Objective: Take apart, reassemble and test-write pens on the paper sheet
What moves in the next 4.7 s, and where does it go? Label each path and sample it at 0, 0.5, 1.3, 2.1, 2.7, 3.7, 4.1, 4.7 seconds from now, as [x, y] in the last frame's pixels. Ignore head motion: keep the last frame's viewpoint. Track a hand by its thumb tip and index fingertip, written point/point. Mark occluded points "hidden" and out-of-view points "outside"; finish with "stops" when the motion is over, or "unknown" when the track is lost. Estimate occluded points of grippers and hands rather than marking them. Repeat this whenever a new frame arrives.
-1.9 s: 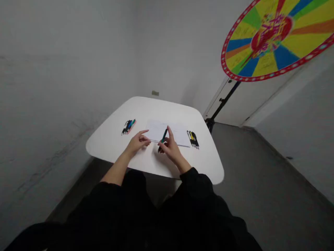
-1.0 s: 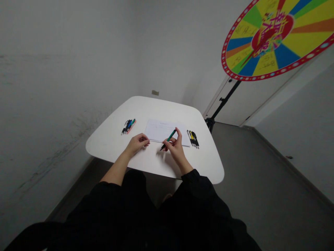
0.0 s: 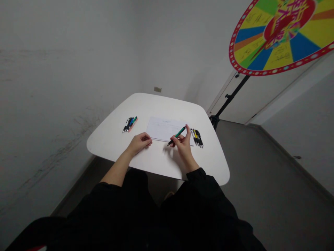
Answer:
green and black pen: [176, 136] [182, 129] [177, 129] [176, 130] [176, 130] [177, 130] [179, 130] hidden
left hand: [153, 141]/[150, 140] [152, 141]/[153, 140] [152, 143]/[157, 139] stops
right hand: [172, 137]/[186, 125] [176, 129]/[181, 125] [169, 129]/[169, 133] [170, 130]/[169, 134] [170, 130]/[170, 134] stops

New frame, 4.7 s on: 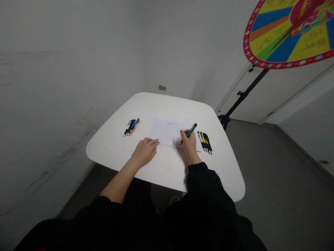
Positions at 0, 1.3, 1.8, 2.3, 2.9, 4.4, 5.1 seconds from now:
green and black pen: hidden [185, 135] [185, 136] [186, 144] [213, 144] stops

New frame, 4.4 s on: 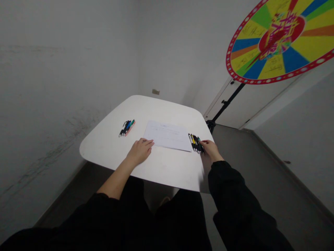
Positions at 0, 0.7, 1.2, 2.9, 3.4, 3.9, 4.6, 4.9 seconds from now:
pink pen: [130, 129] [130, 129] [130, 129] [137, 128] [160, 142] [161, 145] [158, 147] [157, 145]
left hand: [150, 148]/[155, 144] [150, 148]/[155, 144] [147, 143]/[151, 140] [137, 131]/[134, 134] [154, 146]/[151, 146] [156, 150]/[153, 150] stops
right hand: [200, 141]/[201, 143] [202, 140]/[203, 142] [211, 144]/[208, 145] [209, 148]/[206, 147] [179, 144]/[178, 141] [167, 142]/[171, 137] [162, 139]/[163, 134] [160, 140]/[160, 132]

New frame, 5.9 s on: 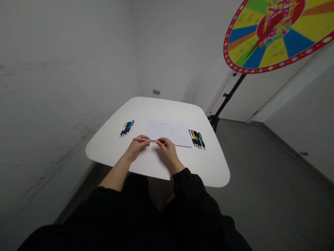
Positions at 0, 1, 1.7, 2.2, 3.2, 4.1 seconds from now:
pink pen: [147, 140] [156, 138] [157, 138] [156, 140] stops
left hand: [151, 141]/[148, 140] [143, 135]/[146, 136] [144, 136]/[147, 137] [150, 141]/[149, 138] [150, 140]/[148, 142] [148, 138]/[146, 141]
right hand: [157, 141]/[157, 141] [166, 138]/[167, 138] [166, 139]/[167, 138] [165, 139]/[165, 139] [166, 140]/[167, 145] [166, 140]/[165, 146]

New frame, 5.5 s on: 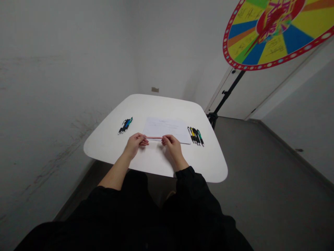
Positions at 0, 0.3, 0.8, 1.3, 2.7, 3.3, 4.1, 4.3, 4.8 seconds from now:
small pink pen tip cone: hidden hidden hidden hidden hidden hidden [167, 140] [166, 138] [156, 132]
right hand: [163, 137]/[163, 138] [165, 139]/[164, 139] [164, 137]/[164, 139] [163, 138]/[164, 135] [167, 138]/[165, 138] [168, 138]/[165, 137] [168, 136]/[166, 135] [166, 134]/[165, 133] [157, 131]/[156, 132]

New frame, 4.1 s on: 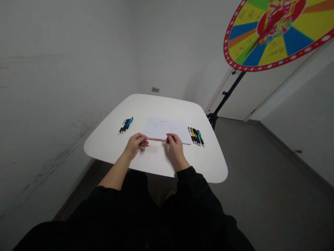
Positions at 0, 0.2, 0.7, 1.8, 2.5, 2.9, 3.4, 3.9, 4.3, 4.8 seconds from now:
small pink pen tip cone: [168, 140] [166, 138] [157, 132] stops
right hand: [169, 136]/[166, 135] [167, 135]/[166, 133] [158, 131]/[157, 132] [157, 133]/[156, 132] [170, 134]/[167, 136] [166, 139]/[166, 138] [169, 137]/[169, 139] [171, 138]/[170, 137] [173, 141]/[168, 140] [175, 139]/[169, 137]

